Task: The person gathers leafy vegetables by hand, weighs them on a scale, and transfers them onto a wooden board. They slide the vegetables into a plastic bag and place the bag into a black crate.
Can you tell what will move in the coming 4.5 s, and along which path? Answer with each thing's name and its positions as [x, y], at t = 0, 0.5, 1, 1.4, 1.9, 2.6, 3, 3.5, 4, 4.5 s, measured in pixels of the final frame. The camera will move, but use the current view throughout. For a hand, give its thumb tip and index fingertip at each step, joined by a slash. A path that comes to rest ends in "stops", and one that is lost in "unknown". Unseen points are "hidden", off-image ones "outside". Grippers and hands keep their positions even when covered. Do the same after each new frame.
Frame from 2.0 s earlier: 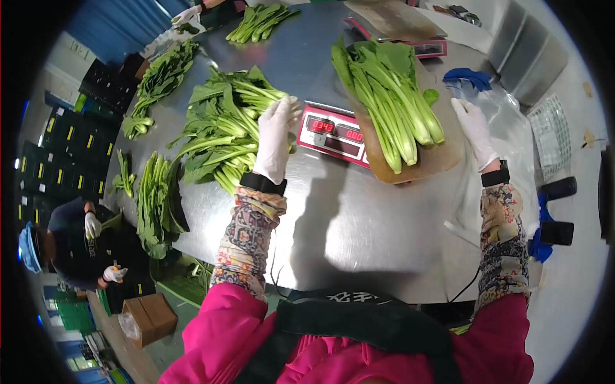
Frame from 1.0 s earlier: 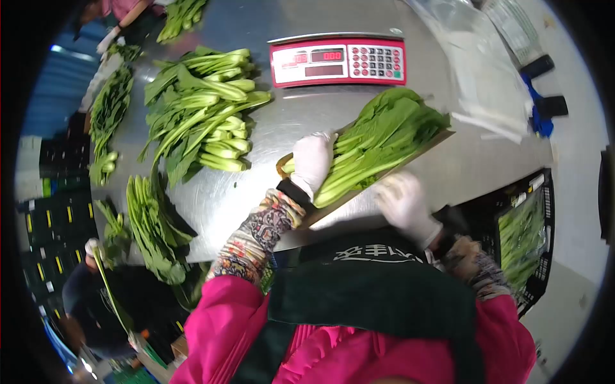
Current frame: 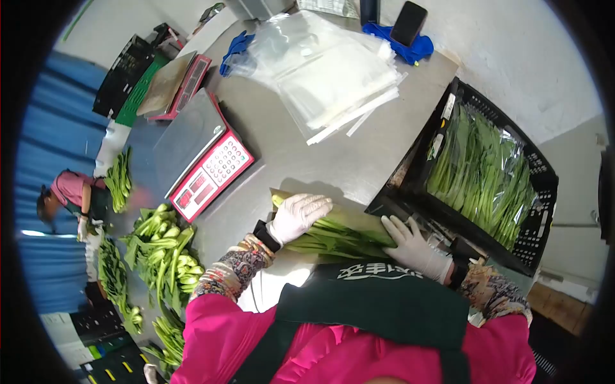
thin brown flexible board: [336, 221] [343, 211] [389, 182] [414, 164] [402, 141] [405, 146] [382, 118] [339, 91] [367, 45] [325, 186]
bunch of leafy greens: [336, 237] [345, 219] [393, 176] [417, 152] [403, 125] [410, 123] [380, 102] [336, 73] [358, 27] [317, 183]
clear plastic bag: [325, 72] [325, 72] [324, 70] [316, 70] [311, 64] [317, 70] [318, 64] [314, 80] [369, 39] [354, 162]
left hand: [315, 214]/[329, 204] [328, 182]/[333, 177] [329, 118]/[326, 107] [319, 86]/[317, 82] [320, 97]/[318, 91] [311, 92]/[310, 90] [341, 82]/[341, 82] [315, 108]/[304, 103] [317, 123]/[302, 110] [327, 220]/[337, 192]
right hand: [392, 255]/[388, 247] [403, 243]/[397, 232] [461, 233]/[457, 223] [465, 213]/[465, 199] [455, 179]/[454, 164] [457, 171]/[454, 158] [422, 139]/[420, 128] [376, 103]/[376, 97] [432, 119]/[433, 102] [394, 238]/[390, 226]

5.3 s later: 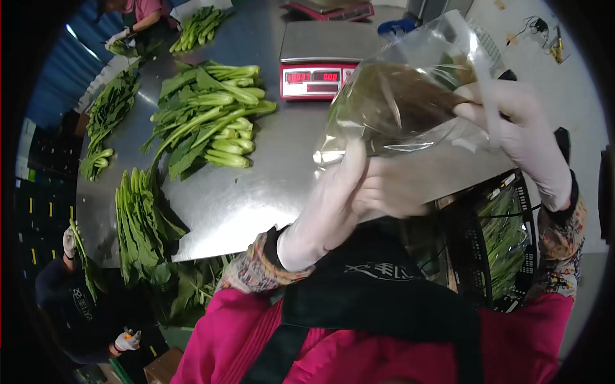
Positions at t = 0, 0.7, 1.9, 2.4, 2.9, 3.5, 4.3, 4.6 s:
thin brown flexible board: [408, 101] hidden hidden [406, 52] stops
bunch of leafy greens: [394, 101] [380, 85] [359, 198] [359, 198] [340, 199] [317, 192] [346, 170] [350, 173]
clear plastic bag: [408, 101] [398, 82] [354, 200] [352, 214] [338, 201] [329, 184] [337, 176] [341, 179]
left hand: [347, 145]/[374, 145] [352, 112]/[369, 79] [358, 265]/[364, 273] [316, 276]/[325, 280] [316, 263]/[320, 252] [297, 236]/[310, 247] [326, 229]/[311, 203] [314, 222]/[301, 203]
right hand: [465, 111]/[461, 96] [563, 68]/[561, 48] [379, 285]/[380, 281] [450, 293]/[447, 290] [409, 221]/[400, 218] [396, 186]/[398, 198] [392, 170]/[391, 150] [380, 191]/[381, 196]

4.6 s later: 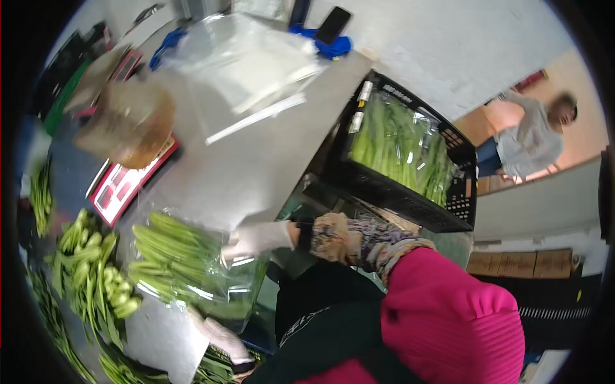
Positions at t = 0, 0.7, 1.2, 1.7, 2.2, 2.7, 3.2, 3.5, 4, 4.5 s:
bunch of leafy greens: [192, 264] [443, 123] [424, 142] [401, 142] [408, 143] [408, 143] [408, 143] [408, 143] hidden hidden
clear plastic bag: [197, 264] [421, 118] [416, 140] [397, 138] [407, 140] [407, 140] [407, 140] [407, 140] hidden hidden
left hand: [211, 317]/[192, 308] [396, 144]/[391, 137] [405, 162]/[397, 161] [383, 176]/[383, 159] [377, 179]/[382, 162] [380, 177]/[383, 159] [362, 192]/[355, 173] [233, 264]/[223, 254] [138, 316]/[135, 306] [112, 296]/[118, 281]
right hand: [227, 254]/[237, 250] [511, 129]/[497, 113] [461, 140]/[452, 134] [404, 145]/[410, 135] [429, 177]/[427, 175] [418, 190]/[417, 191] [429, 179]/[422, 178] [380, 169]/[369, 177] [124, 239]/[112, 219] [142, 299]/[142, 290]

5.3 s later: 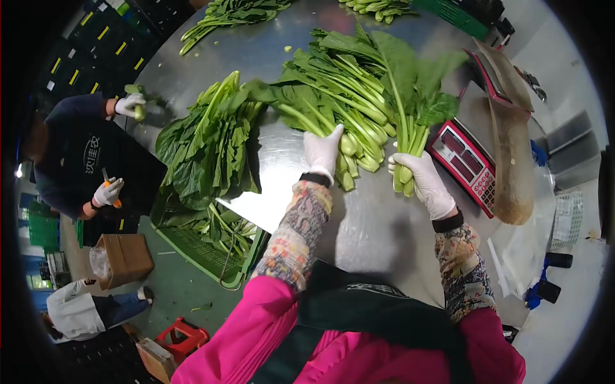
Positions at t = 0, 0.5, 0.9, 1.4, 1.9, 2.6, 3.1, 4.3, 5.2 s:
thin brown flexible board: [511, 161] [511, 161] [511, 161] [511, 161] [511, 161] [511, 161] [511, 161] [415, 241] [481, 333]
bunch of leafy greens: [411, 110] [334, 152] [416, 168] [521, 136] [508, 144] [508, 144] [508, 144] [437, 237] [479, 339]
left hand: [337, 127]/[318, 132] [352, 204]/[357, 187] [418, 247]/[421, 226] [525, 165]/[505, 142] [419, 97]/[422, 83] [480, 152]/[485, 137] [423, 103]/[419, 96] [448, 200]/[446, 195] [507, 266]/[514, 257]
right hand: [395, 156]/[394, 151] [353, 205]/[361, 173] [410, 248]/[424, 228] [516, 171]/[524, 157] [538, 197]/[534, 189] [540, 226]/[533, 221] [528, 245]/[521, 241] [445, 288]/[450, 272] [449, 379]/[455, 377]

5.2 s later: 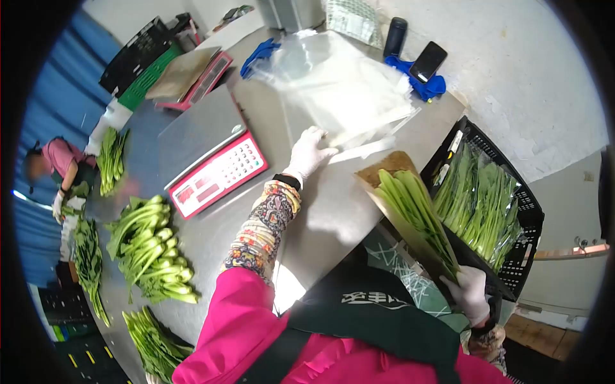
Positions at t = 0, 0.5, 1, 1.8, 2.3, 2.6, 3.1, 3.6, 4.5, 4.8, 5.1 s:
thin brown flexible board: [406, 213] [399, 202] [368, 147] [253, 184] [178, 227] [148, 324] hidden [217, 180] stops
bunch of leafy greens: [415, 216] [405, 203] [370, 148] [275, 195] [227, 220] [203, 271] [232, 199] [262, 265] stops
clear plastic bag: [341, 96] [342, 93] [376, 127] [262, 234] [210, 274] [188, 324] [212, 215] [271, 276] [291, 303] [287, 298] [279, 292]
left hand: [335, 149]/[329, 135] [331, 136]/[325, 132] [407, 218]/[414, 211] [224, 257]/[242, 227] [222, 285]/[246, 276] [230, 308]/[183, 285] [181, 258]/[164, 229] [278, 330]/[274, 325] [321, 352]/[331, 353] [293, 354]/[268, 349] [302, 342]/[299, 332]
right hand: [445, 278]/[447, 271] [435, 265]/[439, 259] [406, 215]/[404, 210] [313, 290]/[242, 258] [211, 312]/[162, 309] [172, 353]/[146, 333] [94, 41]/outside [249, 213]/[238, 200] [403, 320]/[401, 318] [402, 281]/[384, 273] [348, 282]/[331, 290]

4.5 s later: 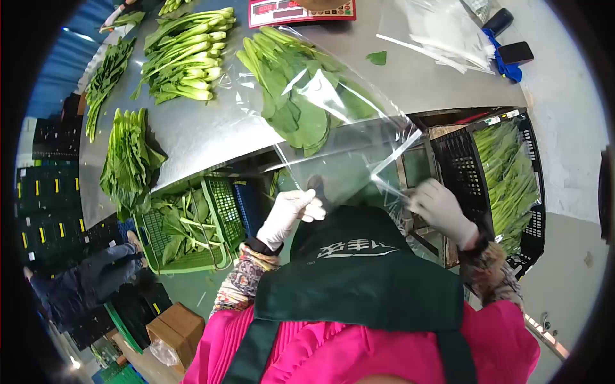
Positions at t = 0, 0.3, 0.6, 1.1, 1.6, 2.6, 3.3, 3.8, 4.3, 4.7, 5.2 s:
bunch of leafy greens: [298, 91] [298, 91] [298, 90] [303, 94] [306, 93] [304, 100] [296, 101] [447, 61] [522, 217] [512, 216] hidden
clear plastic bag: [317, 115] [310, 118] [307, 109] [294, 97] [293, 98] [304, 92] [299, 96] [519, 88] [527, 216] [515, 214] hidden
left hand: [312, 194]/[319, 206] [273, 193]/[253, 168] [291, 184]/[298, 165] [264, 161]/[276, 162] [266, 165]/[279, 167] [292, 154]/[270, 132] [279, 158]/[266, 138] [452, 128]/[445, 108] [516, 213]/[512, 191] [429, 134]/[422, 122] [190, 78]/[199, 83]
right hand: [416, 207]/[415, 204] [432, 166]/[421, 142] [386, 127]/[367, 122] [372, 99]/[373, 111] [371, 94]/[373, 103] [339, 67]/[346, 79] [371, 105]/[355, 91] [561, 122]/[574, 108] [549, 228]/[554, 232] [508, 210]/[514, 199] [481, 109]/[480, 106]

